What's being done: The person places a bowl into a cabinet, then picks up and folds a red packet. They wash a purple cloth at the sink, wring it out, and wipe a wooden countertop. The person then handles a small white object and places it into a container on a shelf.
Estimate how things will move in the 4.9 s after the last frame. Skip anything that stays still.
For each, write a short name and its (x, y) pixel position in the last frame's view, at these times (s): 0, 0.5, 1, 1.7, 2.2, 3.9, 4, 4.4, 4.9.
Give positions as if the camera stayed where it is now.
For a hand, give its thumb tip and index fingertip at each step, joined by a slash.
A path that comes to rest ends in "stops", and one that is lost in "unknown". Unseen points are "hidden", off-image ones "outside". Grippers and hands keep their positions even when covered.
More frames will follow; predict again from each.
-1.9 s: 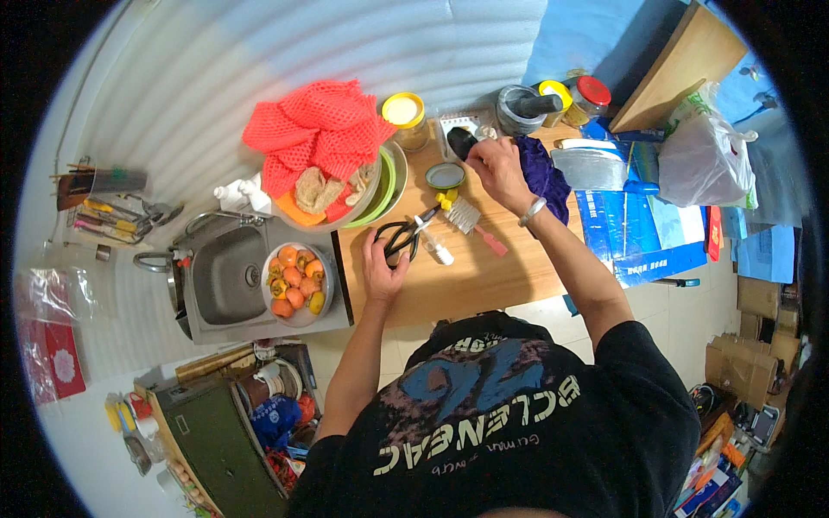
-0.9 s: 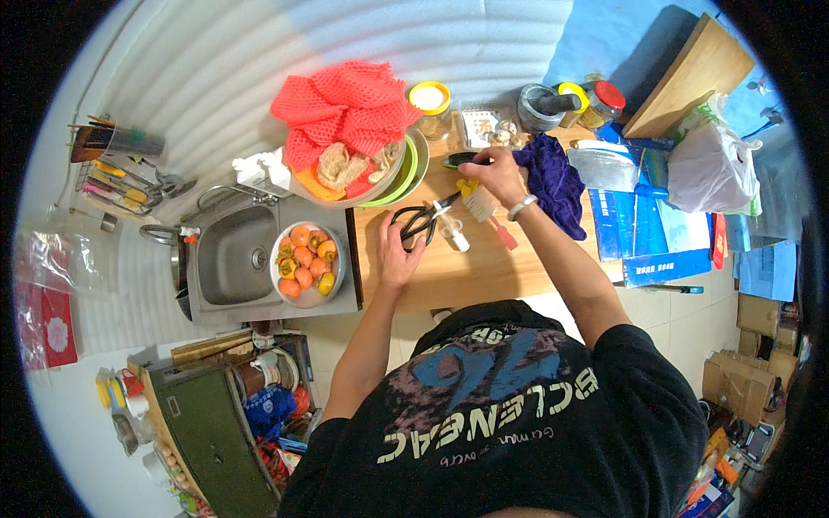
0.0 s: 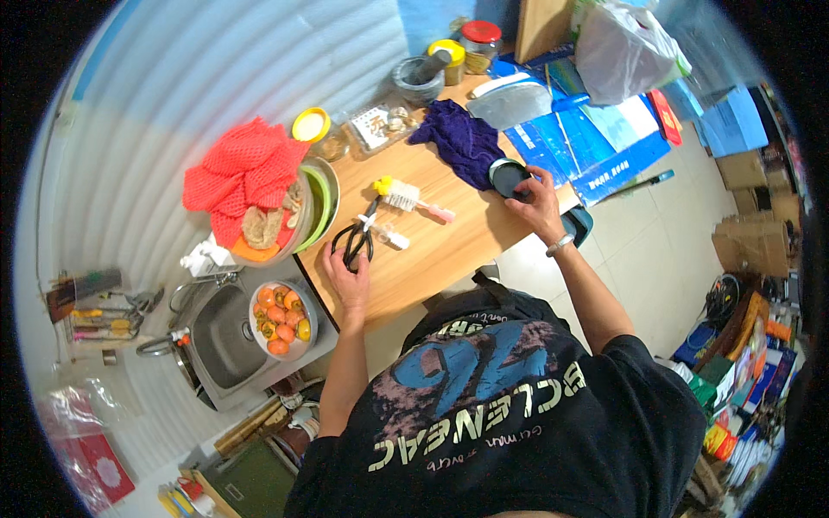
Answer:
black round lid: (512, 180) (504, 174) (547, 245) (619, 282) (705, 173) hidden hidden hidden hidden
green and yellow metal jar lid: (503, 174) (524, 206) (545, 240) hidden hidden hidden hidden hidden hidden
bottle brush with yellow sponge tip and pink handle: (411, 199) (411, 199) (411, 199) (411, 199) (411, 199) (405, 200) (406, 199) (417, 188) (416, 182)
small white brush with ring handle: (385, 233) (385, 233) (385, 233) (385, 233) (385, 233) (385, 233) (385, 233) (385, 233) (387, 212)
left hand: (363, 256)/(344, 249) (359, 255)/(341, 248) (354, 253)/(331, 245) (351, 253)/(324, 245) (349, 257)/(319, 246) (372, 251)/(341, 245) (371, 251)/(340, 245) (377, 245)/(378, 231) (407, 214)/(400, 210)
right hand: (512, 203)/(521, 190) (497, 193)/(518, 160) (531, 256)/(564, 230) (611, 279)/(616, 290) (697, 172)/(705, 184) (428, 221)/(432, 211) (426, 221)/(430, 212) (431, 214)/(436, 212) (422, 219)/(425, 215)

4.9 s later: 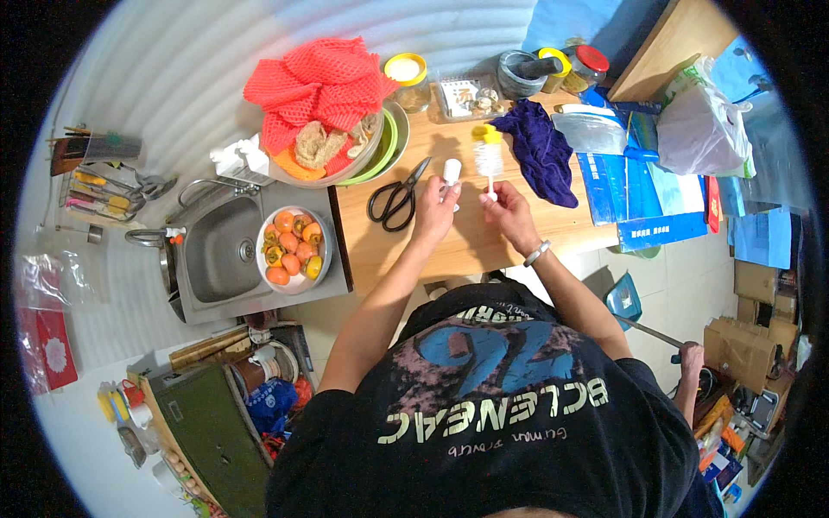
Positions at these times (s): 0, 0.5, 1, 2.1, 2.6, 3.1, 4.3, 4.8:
bottle brush with yellow sponge tip and pink handle: (490, 164) (442, 209) (443, 213) (440, 215) (441, 214) (437, 214) (429, 215) (439, 215)
small white brush with ring handle: (449, 181) (424, 205) stops
white printed paper packet: (459, 98) (459, 98) (461, 95) (468, 65) (542, 119) (592, 226) (665, 253) hidden
left hand: (465, 191)/(458, 185) (446, 220)/(436, 206) (448, 228)/(437, 214) (446, 229)/(434, 216) (444, 227)/(434, 212) (436, 227)/(428, 210) (430, 224)/(425, 209) (436, 227)/(428, 213)
right hand: (478, 202)/(480, 199) (467, 196)/(469, 191) (469, 95)/(474, 85) (470, 74)/(478, 62) (540, 118)/(541, 106) (601, 233)/(598, 226) (651, 272)/(644, 279) (545, 286)/(543, 292)

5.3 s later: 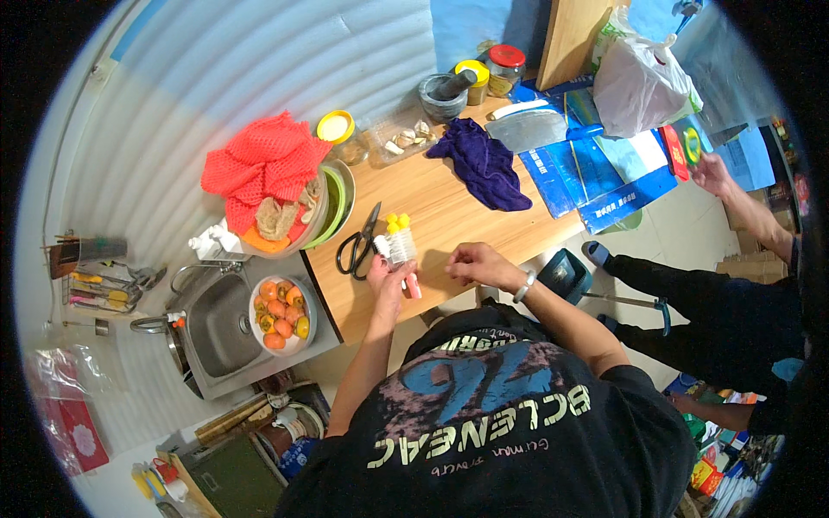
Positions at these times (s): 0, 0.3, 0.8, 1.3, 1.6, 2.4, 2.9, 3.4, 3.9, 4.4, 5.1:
bottle brush with yellow sponge tip and pink handle: (403, 250) (405, 250) (404, 244) (402, 215) (372, 169) (425, 227) (422, 219) (425, 207) (411, 216) (418, 215) (400, 243)
small white brush with ring handle: (385, 249) (385, 253) (383, 250) (384, 263) (382, 268) (395, 256) (396, 252) (397, 251) (399, 255) (403, 255) (387, 254)
left hand: (412, 261)/(399, 250) (416, 261)/(404, 250) (410, 259)/(398, 247) (400, 263)/(392, 258) (397, 268)/(389, 264) (402, 261)/(401, 246) (396, 255)/(401, 244) (406, 261)/(399, 246) (408, 258)/(404, 251) (415, 257)/(410, 249) (419, 253)/(414, 250)
right hand: (448, 269)/(452, 269) (423, 285)/(424, 268) (415, 278)/(420, 269) (413, 246)/(416, 245) (381, 196)/(384, 196) (438, 259)/(438, 255) (437, 252)/(433, 245) (440, 244)/(432, 239) (440, 247)/(428, 243) (442, 247)/(433, 243) (423, 279)/(420, 270)

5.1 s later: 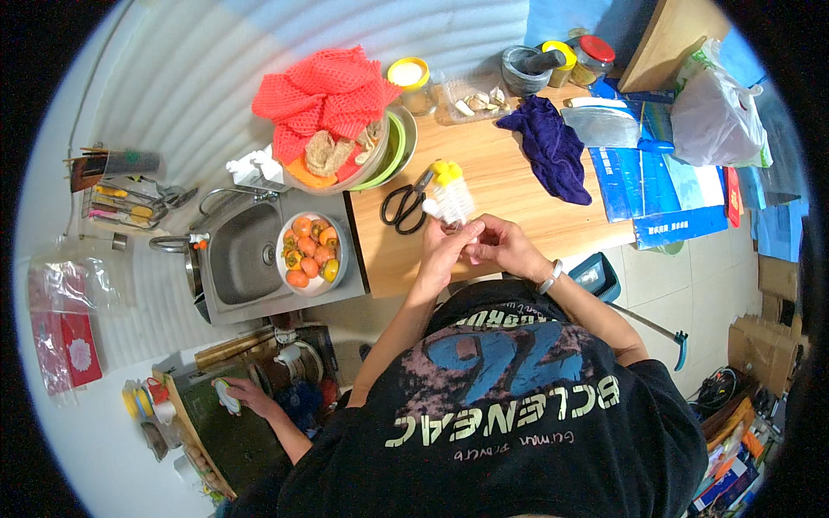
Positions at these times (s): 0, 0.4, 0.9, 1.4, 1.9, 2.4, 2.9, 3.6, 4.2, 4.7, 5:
bottle brush with yellow sponge tip and pink handle: (455, 206) (453, 208) (425, 225) (432, 227) (442, 224) (445, 224) (468, 191) (482, 192) (458, 186) (436, 214) (408, 225)
small white brush with ring handle: (438, 214) (427, 210) (405, 230) (412, 233) (420, 226) (424, 226) (477, 214) (500, 209) (479, 238) (445, 241) hidden
clear plastic tray of garlic: (473, 100) (473, 100) (475, 98) (472, 140) (475, 99) stops
purple cloth: (551, 148) (551, 148) (551, 148) (551, 148) (551, 148) (544, 144) (527, 183) stops
left hand: (472, 221)/(467, 216) (458, 223)/(451, 212) (434, 241)/(428, 229) (441, 243)/(434, 234) (450, 239)/(444, 230) (452, 239)/(447, 229) (471, 209)/(472, 211) (481, 212)/(476, 212) (463, 210)/(476, 204) (450, 240)/(450, 239) (428, 265)/(408, 229)
right hand: (469, 247)/(469, 237) (464, 234)/(459, 236) (500, 112)/(511, 104) (512, 144)/(511, 138) (503, 106)/(504, 103) (521, 161)/(526, 137) (500, 209)/(500, 194) (495, 215)/(493, 191) (489, 221)/(480, 213) (439, 222)/(436, 212) (413, 244)/(405, 231)

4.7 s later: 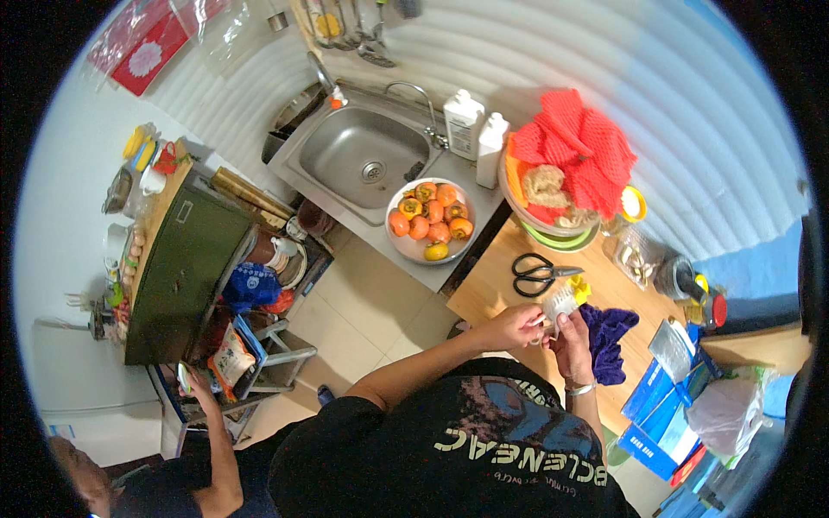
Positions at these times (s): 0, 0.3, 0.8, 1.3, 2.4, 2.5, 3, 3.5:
bottle brush with yellow sponge tip and pink handle: (558, 307) (533, 292) (466, 292) (350, 290) (192, 278) (185, 272) (153, 269) (130, 287)
left hand: (548, 332)/(545, 329) (517, 331)/(528, 294) (472, 344)/(465, 294) (366, 331)/(361, 309) (213, 284)/(198, 280) (206, 279)/(190, 277) (171, 275)/(156, 269) (147, 290)/(133, 283)
right hand: (560, 317)/(556, 304) (528, 310)/(530, 294) (451, 312)/(457, 292) (352, 312)/(352, 295) (200, 287)/(197, 280) (192, 282)/(189, 275) (159, 280)/(157, 272) (135, 299)/(134, 289)

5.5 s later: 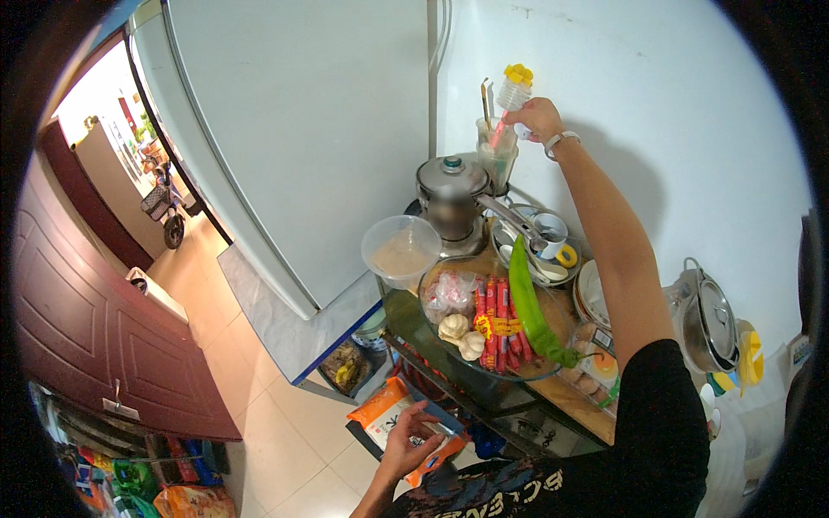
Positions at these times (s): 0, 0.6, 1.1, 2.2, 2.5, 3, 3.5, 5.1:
left hand: (442, 436)/(424, 403) (430, 428)/(417, 397) (479, 170)/(440, 124) (508, 144)/(466, 106) (508, 151)/(481, 128) (499, 147)/(470, 119) (495, 150)/(461, 124) (460, 137)/(436, 115)
right hand: (507, 123)/(514, 117) (502, 120)/(525, 122) (512, 132)/(532, 119) (546, 148)/(549, 144) (590, 178)/(588, 179) (632, 258)/(632, 247) (669, 353)/(671, 335) (612, 443)/(613, 446)

